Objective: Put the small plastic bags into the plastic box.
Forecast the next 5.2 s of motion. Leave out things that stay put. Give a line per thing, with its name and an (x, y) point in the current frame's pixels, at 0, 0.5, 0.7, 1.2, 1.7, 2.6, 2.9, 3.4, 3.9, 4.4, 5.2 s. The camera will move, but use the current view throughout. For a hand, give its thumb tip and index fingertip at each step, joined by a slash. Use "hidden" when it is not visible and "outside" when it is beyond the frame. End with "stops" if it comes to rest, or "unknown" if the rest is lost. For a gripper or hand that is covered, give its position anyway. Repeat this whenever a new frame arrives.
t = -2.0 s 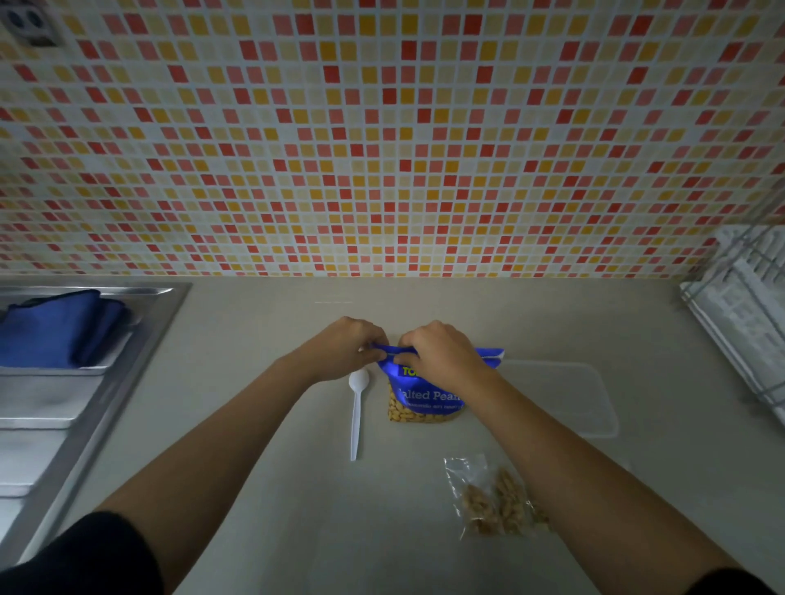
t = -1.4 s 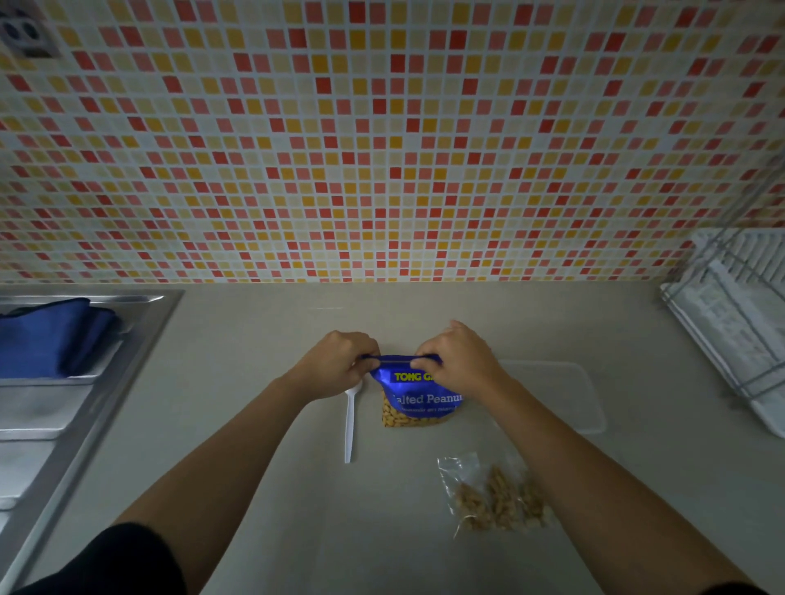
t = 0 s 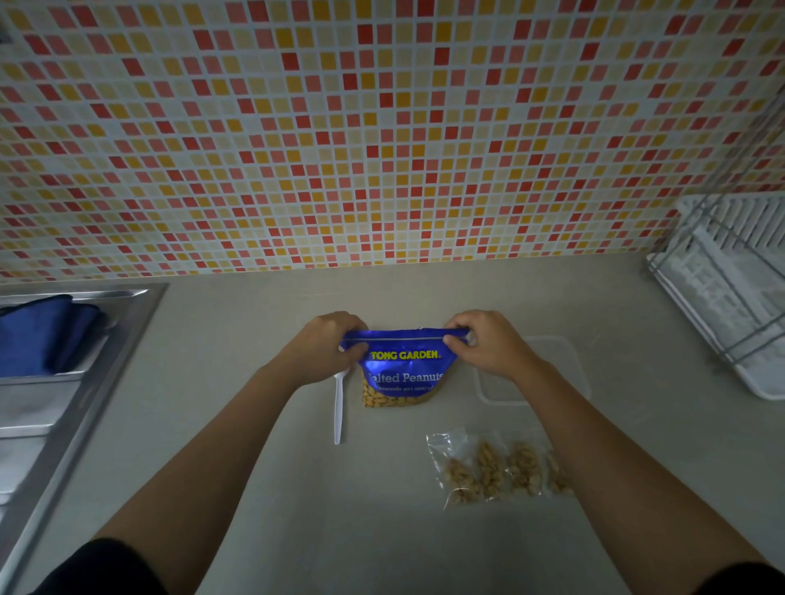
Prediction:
small clear bag of peanuts: (455, 472) (455, 472) (455, 472) (459, 468) (455, 473) (442, 490) (429, 487) (430, 472) stops
small clear bag of peanuts: (489, 465) (489, 465) (489, 465) (489, 465) (489, 465) (489, 465) (489, 465) (489, 465) (490, 469) (487, 473) (479, 478)
left hand: (364, 339)/(366, 330) (371, 339)/(369, 325) (363, 342)/(357, 324) (433, 444)/(426, 429) (432, 442)/(433, 441) (414, 456)/(411, 456) (418, 482)/(405, 457) (452, 451)/(447, 433) (474, 443)/(472, 440) (472, 450)/(475, 449) (458, 451)/(453, 456)
right hand: (446, 338)/(443, 335) (443, 341)/(438, 326) (469, 349)/(468, 332) (466, 438)/(463, 426) (463, 439)/(462, 434) (450, 445)/(449, 447) (448, 447)/(441, 441) (503, 446)/(493, 429) (499, 449)/(498, 429) (493, 445)/(492, 437) (490, 444)/(489, 446)

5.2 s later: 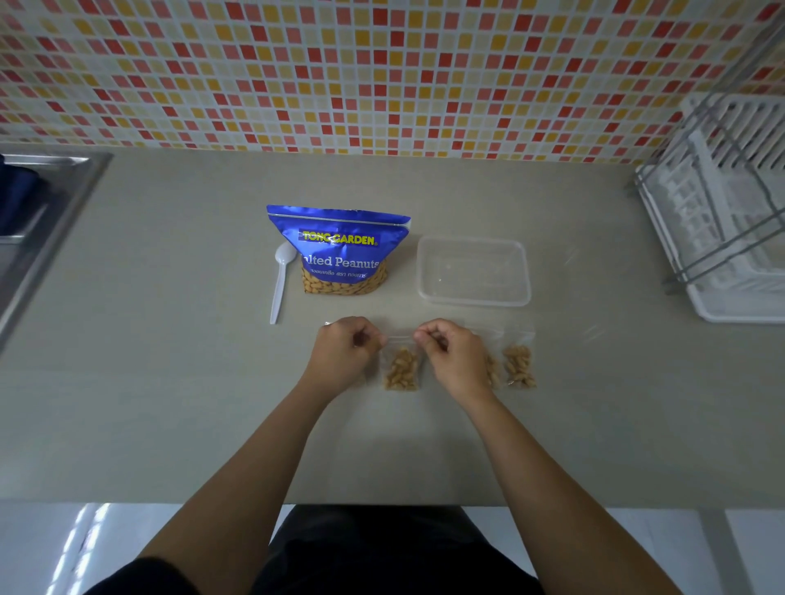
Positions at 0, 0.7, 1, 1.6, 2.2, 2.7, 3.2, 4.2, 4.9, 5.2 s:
small clear bag of peanuts: (402, 363) (387, 363) (379, 359) stops
small clear bag of peanuts: hidden (445, 356) (453, 355) (445, 355) (435, 372) (442, 371) (431, 364) hidden hidden hidden
small clear bag of peanuts: (491, 364) (491, 364) (491, 364) (491, 364) (491, 364) (491, 364) (491, 364) (481, 358) (476, 365) (472, 372)
left hand: (382, 335)/(378, 340) (385, 350)/(373, 330) (433, 329)/(416, 322) (427, 334)/(429, 330) (429, 342)/(427, 345) (415, 342)/(409, 346) (411, 356)/(406, 343) (441, 348)/(438, 342) (461, 341)/(463, 329) (468, 343)/(468, 344)
right hand: (417, 333)/(416, 335) (462, 352)/(458, 336) (462, 354)/(462, 339) (458, 334)/(457, 323) (440, 340)/(436, 340) (446, 338)/(445, 340) (497, 335)/(497, 322) (495, 342)/(485, 324) (484, 337)/(485, 331) (478, 343)/(480, 346)

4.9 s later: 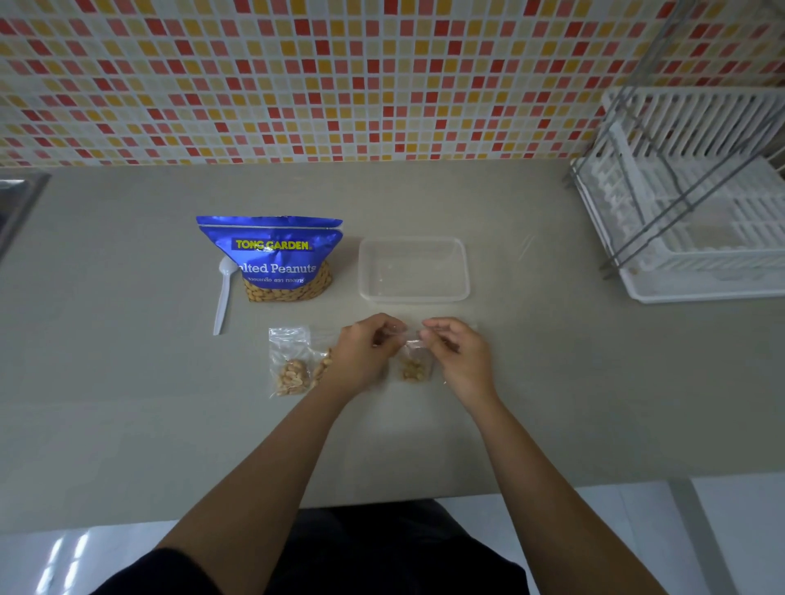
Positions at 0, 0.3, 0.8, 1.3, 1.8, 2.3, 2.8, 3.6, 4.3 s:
small clear bag of peanuts: (415, 361) (409, 367) (410, 366) (406, 362) (398, 369) stops
small clear bag of peanuts: (459, 345) (459, 345) (459, 345) (460, 352) (460, 358) (446, 362) (442, 356) (443, 360) (431, 365)
left hand: (402, 339)/(403, 327) (407, 340)/(408, 340) (392, 340)/(391, 344) (395, 356)/(396, 349) (385, 354)/(375, 338) (429, 332)/(431, 332) (402, 314)/(410, 310) (421, 325)/(413, 335) (413, 359)/(404, 353)
right hand: (423, 333)/(423, 327) (418, 339)/(417, 342) (418, 336)/(416, 337) (449, 327)/(452, 316) (454, 347)/(457, 342) (457, 325)/(450, 327) (452, 316)/(449, 319) (452, 323)/(447, 326) (448, 342)/(448, 335)

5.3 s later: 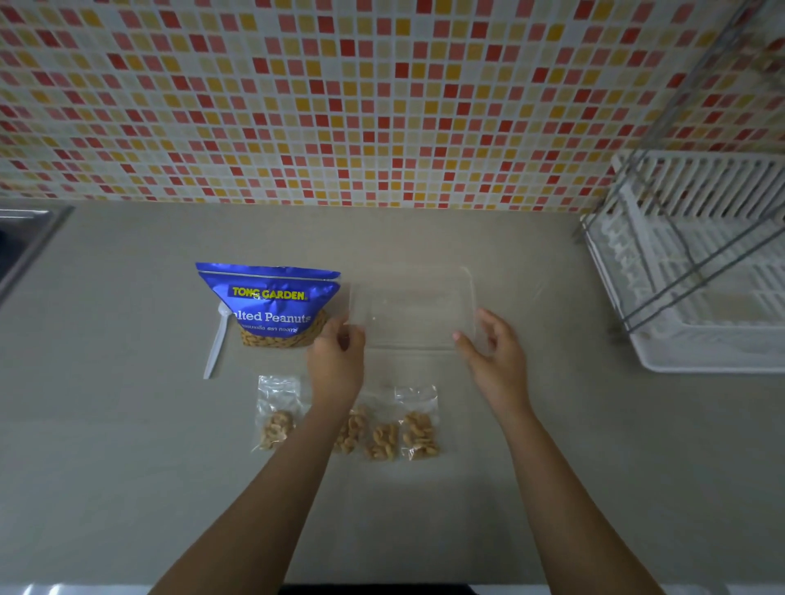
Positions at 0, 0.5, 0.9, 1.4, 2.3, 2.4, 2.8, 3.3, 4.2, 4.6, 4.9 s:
small clear bag of peanuts: (277, 415) (277, 415) (277, 415) (277, 415) (277, 415) (277, 415) (277, 415) (277, 415) (277, 415) (287, 408) (310, 424)
small clear bag of peanuts: (316, 433) (316, 433) (316, 433) (316, 433) (316, 433) (316, 433) (316, 433) (316, 433) (316, 433) (312, 422) (333, 430)
small clear bag of peanuts: (351, 427) (351, 427) (351, 427) (366, 424) (393, 419) (394, 418) (393, 427) (395, 313) (390, 332) stops
small clear bag of peanuts: (384, 432) (384, 432) (384, 432) (384, 432) (421, 431) (420, 433) (417, 445) (410, 326) (412, 338) stops
small clear bag of peanuts: (418, 426) (418, 426) (418, 426) (420, 421) (446, 418) (443, 418) (444, 430) (446, 318) (419, 339) (428, 339) (428, 339)
clear plastic box lid: (412, 307) (521, 306) (511, 336) stops
left hand: (361, 327)/(352, 319) (358, 334)/(354, 312) (351, 333)/(350, 313) (358, 418)/(361, 398) (408, 424)/(375, 418) (411, 428)/(383, 427) (408, 441)/(404, 444) (399, 310)/(388, 327) (363, 347)/(360, 344) (280, 422)/(279, 408) (310, 445)/(306, 420)
right hand: (462, 331)/(481, 313) (522, 353)/(566, 319) (514, 372)/(554, 346) (429, 429)/(425, 398) (441, 442)/(461, 416) (436, 438)/(455, 413) (431, 447)/(440, 430) (454, 334)/(453, 308) (410, 347)/(411, 338) (326, 422)/(345, 405) (341, 438)/(346, 415)

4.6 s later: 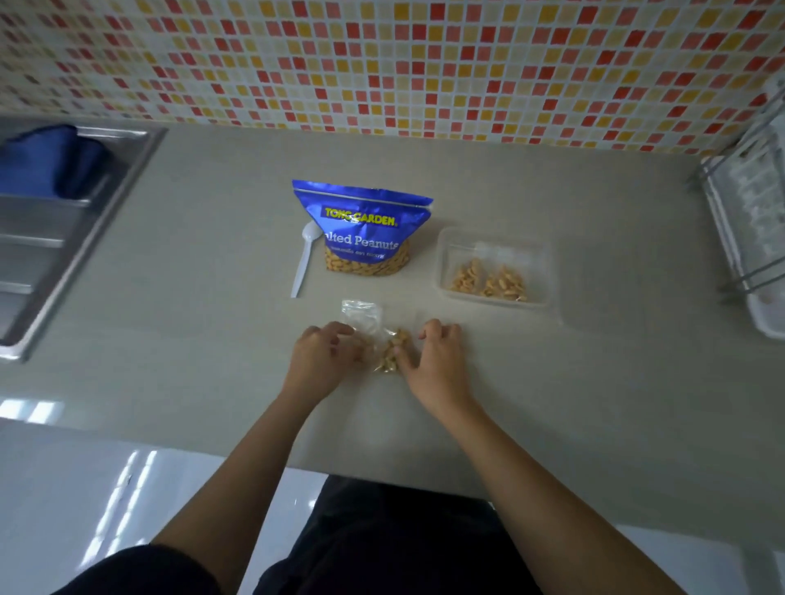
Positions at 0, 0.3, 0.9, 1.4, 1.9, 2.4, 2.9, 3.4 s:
small clear bag of peanuts: (359, 335) (381, 352) (442, 362) (463, 273) (474, 275) stops
small clear bag of peanuts: (394, 345) (411, 356) (472, 363) (516, 284) (504, 271) (506, 279) stops
clear plastic box lid: (595, 290) (595, 290) (595, 290) (595, 290) (595, 290) (591, 286) (644, 230) (496, 271)
left hand: (356, 345)/(354, 333) (383, 369)/(379, 347) (431, 367)/(436, 351) (451, 285)/(459, 257) (451, 284)/(456, 278) (425, 282)/(429, 266) (437, 273)/(425, 255) (437, 274)/(433, 259)
right hand: (400, 350)/(417, 336) (412, 367)/(418, 347) (469, 378)/(472, 351) (524, 301)/(525, 272) (511, 287)/(508, 270) (559, 324)/(611, 324) (667, 286)/(718, 274) (552, 268)/(561, 250)

